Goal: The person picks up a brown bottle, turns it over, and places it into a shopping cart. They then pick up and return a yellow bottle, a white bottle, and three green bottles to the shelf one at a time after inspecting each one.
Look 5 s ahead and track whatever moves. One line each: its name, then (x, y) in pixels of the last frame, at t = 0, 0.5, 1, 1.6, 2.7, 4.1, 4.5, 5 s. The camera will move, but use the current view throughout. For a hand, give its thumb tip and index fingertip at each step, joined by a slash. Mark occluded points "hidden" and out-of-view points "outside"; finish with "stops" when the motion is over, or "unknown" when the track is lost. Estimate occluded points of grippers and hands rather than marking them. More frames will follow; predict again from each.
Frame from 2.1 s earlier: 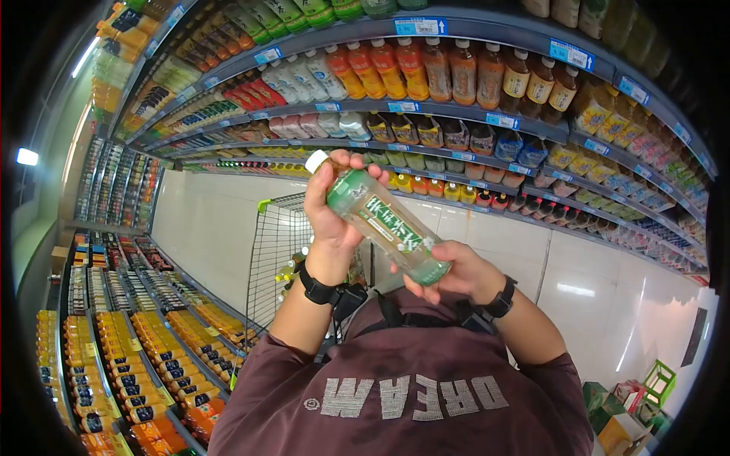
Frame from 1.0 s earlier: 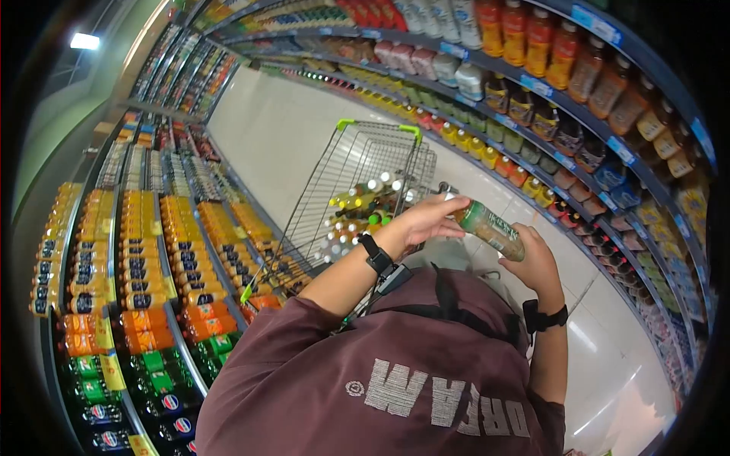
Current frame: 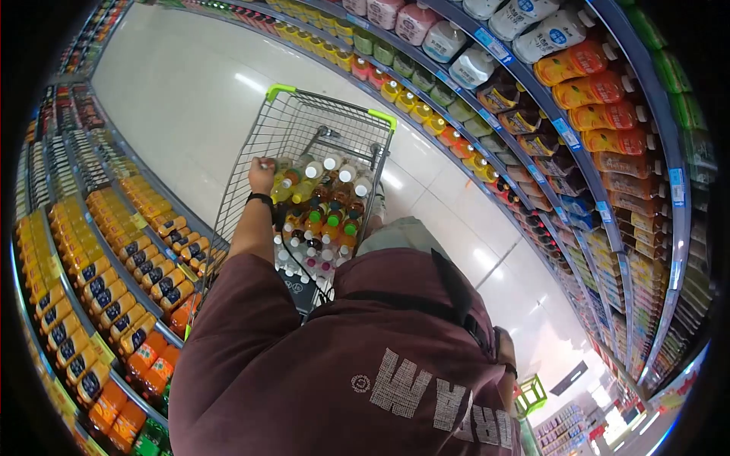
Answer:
white-capped jasmine tea bottle: hidden hidden hidden hidden (672, 299) (442, 180) (320, 149) hidden
left hand: (272, 163)/(264, 161) (285, 182)/(286, 176) (317, 135)/(315, 123) (392, 161)/(388, 147) (699, 242)/(688, 237) (387, 141)/(382, 148) (321, 144)/(315, 137) (361, 168)/(356, 161)
right hand: (497, 332)/(495, 325) (507, 323)/(503, 322) (679, 241)/(682, 234) unknown

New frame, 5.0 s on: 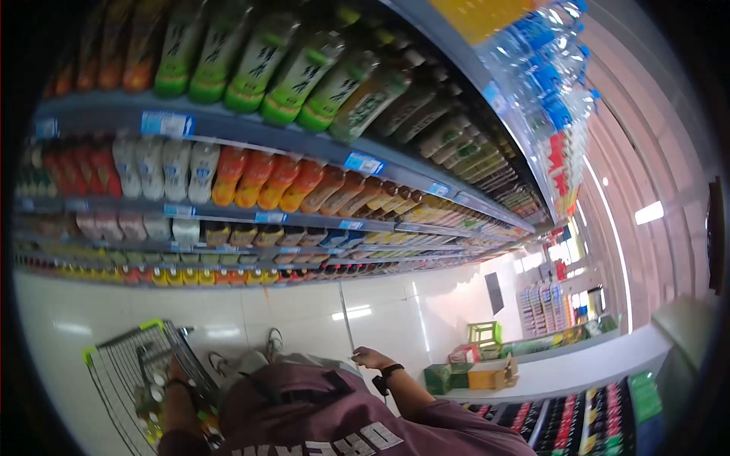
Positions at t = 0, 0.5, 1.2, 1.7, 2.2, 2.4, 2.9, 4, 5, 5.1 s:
white-capped jasmine tea bottle: (371, 103) (371, 103) (380, 99) (442, 235) (347, 318) (342, 327) (261, 327) (221, 329) (115, 398) (123, 385)
left hand: (186, 359)/(180, 356) (187, 364)/(186, 361) (227, 430)/(220, 419) (231, 411)/(216, 406) (260, 368)/(245, 355) (338, 360)/(315, 329) (279, 332)/(246, 320) (188, 334)/(195, 317) (107, 386)/(108, 385) (119, 375)/(115, 372)
right hand: (350, 358)/(354, 352) (395, 236)/(397, 223) (391, 115)/(408, 98) (459, 264)/(461, 224) (365, 343)/(345, 310) (364, 351)/(340, 323) (318, 361)/(304, 317) (261, 344)/(248, 324) (318, 364)/(321, 363) (323, 369)/(326, 369)

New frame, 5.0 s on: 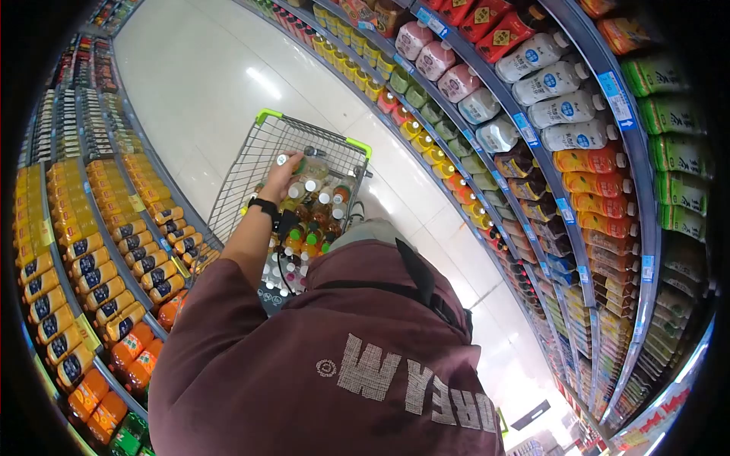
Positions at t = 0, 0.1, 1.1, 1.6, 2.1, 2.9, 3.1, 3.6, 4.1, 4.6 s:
white-capped jasmine tea bottle: (290, 166) (307, 164) hidden hidden hidden hidden hidden hidden hidden hidden
green-capped green tea bottle: (682, 221) (682, 221) (682, 221) (695, 223) (677, 276) (557, 302) (541, 317) (526, 282) (448, 213) (410, 193)
left hand: (300, 154)/(298, 153) (318, 157)/(313, 152) (326, 195)/(321, 177) (322, 217)/(324, 205) (384, 243)/(380, 218) (596, 316)/(589, 278) (584, 334)/(581, 282) (554, 240)/(560, 235) (432, 125)/(455, 149) (371, 113)/(405, 132)
right hand: (461, 322)/(461, 323) (460, 330)/(458, 330) (544, 289)/(546, 285) (690, 229)/(699, 240) (663, 292)/(687, 295) (547, 350)/(579, 312) (545, 362)/(553, 321) (532, 334)/(555, 299) (493, 262)/(471, 231) (472, 216)/(427, 236)

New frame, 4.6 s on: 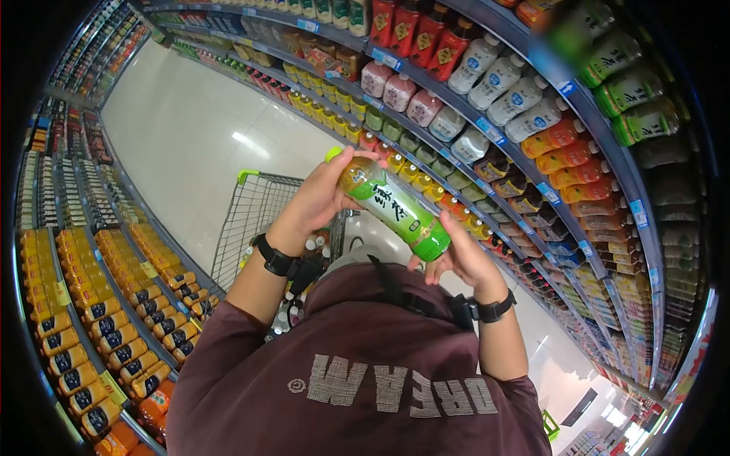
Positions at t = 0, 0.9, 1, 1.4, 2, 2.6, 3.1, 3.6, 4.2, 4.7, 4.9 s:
green-capped green tea bottle: (391, 205) (294, 209) (296, 213) hidden hidden hidden hidden (286, 198) stops
green-capped green tea bottle: (647, 122) (647, 122) (647, 122) (647, 122) (647, 122) (592, 202) (480, 246) (461, 252) (476, 230) (447, 201) (418, 208)
wire shopping cart: (274, 239) (274, 239) (274, 239) (274, 239) (274, 239) (274, 239) (274, 239) (274, 239) (280, 277) (259, 272) (239, 286)
left hand: (345, 147)/(376, 157) (292, 219)/(293, 205) (292, 224)/(295, 210) (300, 226)/(301, 212) (301, 217)/(294, 201) (435, 222)/(425, 176) (478, 198)/(477, 199) (427, 254)/(426, 234) (317, 312)/(313, 303) (298, 300)/(296, 299) (280, 298)/(278, 295)
right hand: (445, 210)/(415, 238) (467, 330)/(466, 334) (471, 325)/(469, 328) (477, 312)/(476, 312) (647, 144)/(665, 152) (573, 225)/(593, 177) (491, 263)/(474, 239) (473, 274)/(456, 258) (495, 243)/(461, 222) (459, 193)/(425, 194) (413, 194)/(381, 191)

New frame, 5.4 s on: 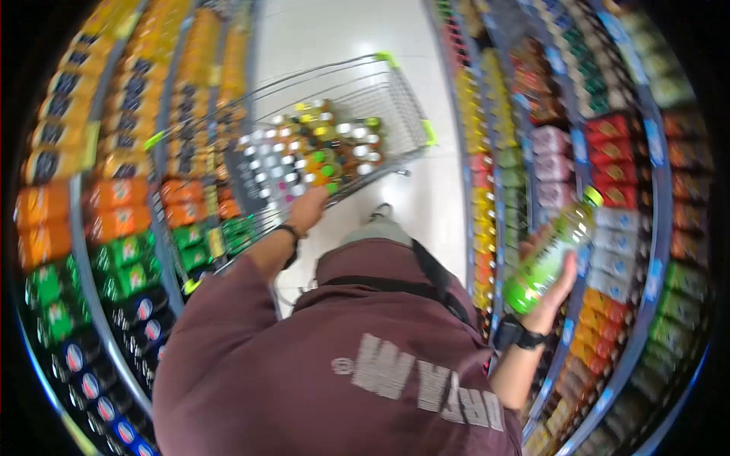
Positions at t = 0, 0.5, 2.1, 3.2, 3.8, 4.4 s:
green-capped green tea bottle: (552, 253) (549, 243) (382, 131) hidden hidden hidden
green-capped green tea bottle: (670, 336) (670, 336) (670, 336) (583, 278) (524, 308) (506, 327)
wire shopping cart: (308, 148) (358, 129) stops
left hand: (327, 200)/(327, 197) (501, 158)/(509, 167) (363, 131)/(360, 128) (597, 210)/(596, 228) (558, 272)/(548, 271) (542, 289)/(545, 288)
right hand: (577, 251)/(553, 231) (568, 242)/(545, 211) (603, 341)/(607, 343) (608, 303)/(589, 266) (542, 342)/(534, 322) (518, 331)/(484, 343)

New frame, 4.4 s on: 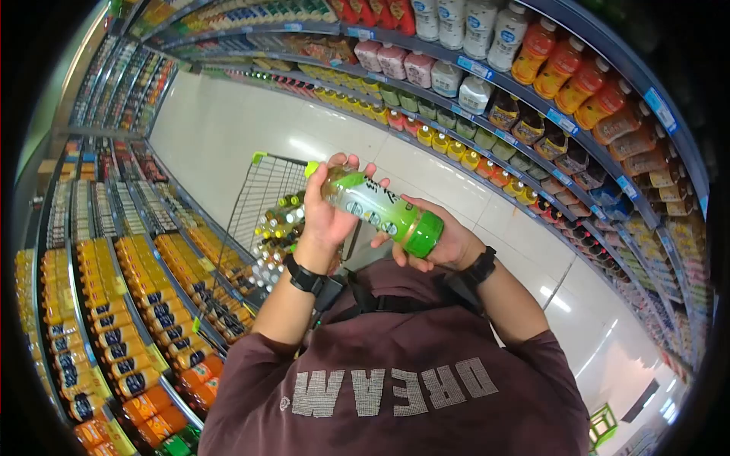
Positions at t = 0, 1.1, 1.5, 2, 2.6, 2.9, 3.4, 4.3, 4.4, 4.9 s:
green-capped green tea bottle: (376, 209) (286, 197) hidden hidden hidden hidden hidden hidden hidden hidden
green-capped green tea bottle: outside outside outside hidden (286, 122) (325, 140) (314, 169) (269, 181) (249, 184) (251, 187)
left hand: (315, 163)/(347, 149) (281, 205)/(283, 200) (276, 196)/(277, 197) (257, 149)/(251, 143) (254, 98)/(297, 63) (309, 105)/(315, 111) (253, 145)/(294, 117) (248, 183)/(258, 183) (233, 188)/(242, 189) (254, 180)/(251, 178)
right hand: (410, 194)/(381, 240) (484, 248)/(485, 251) outside unknown

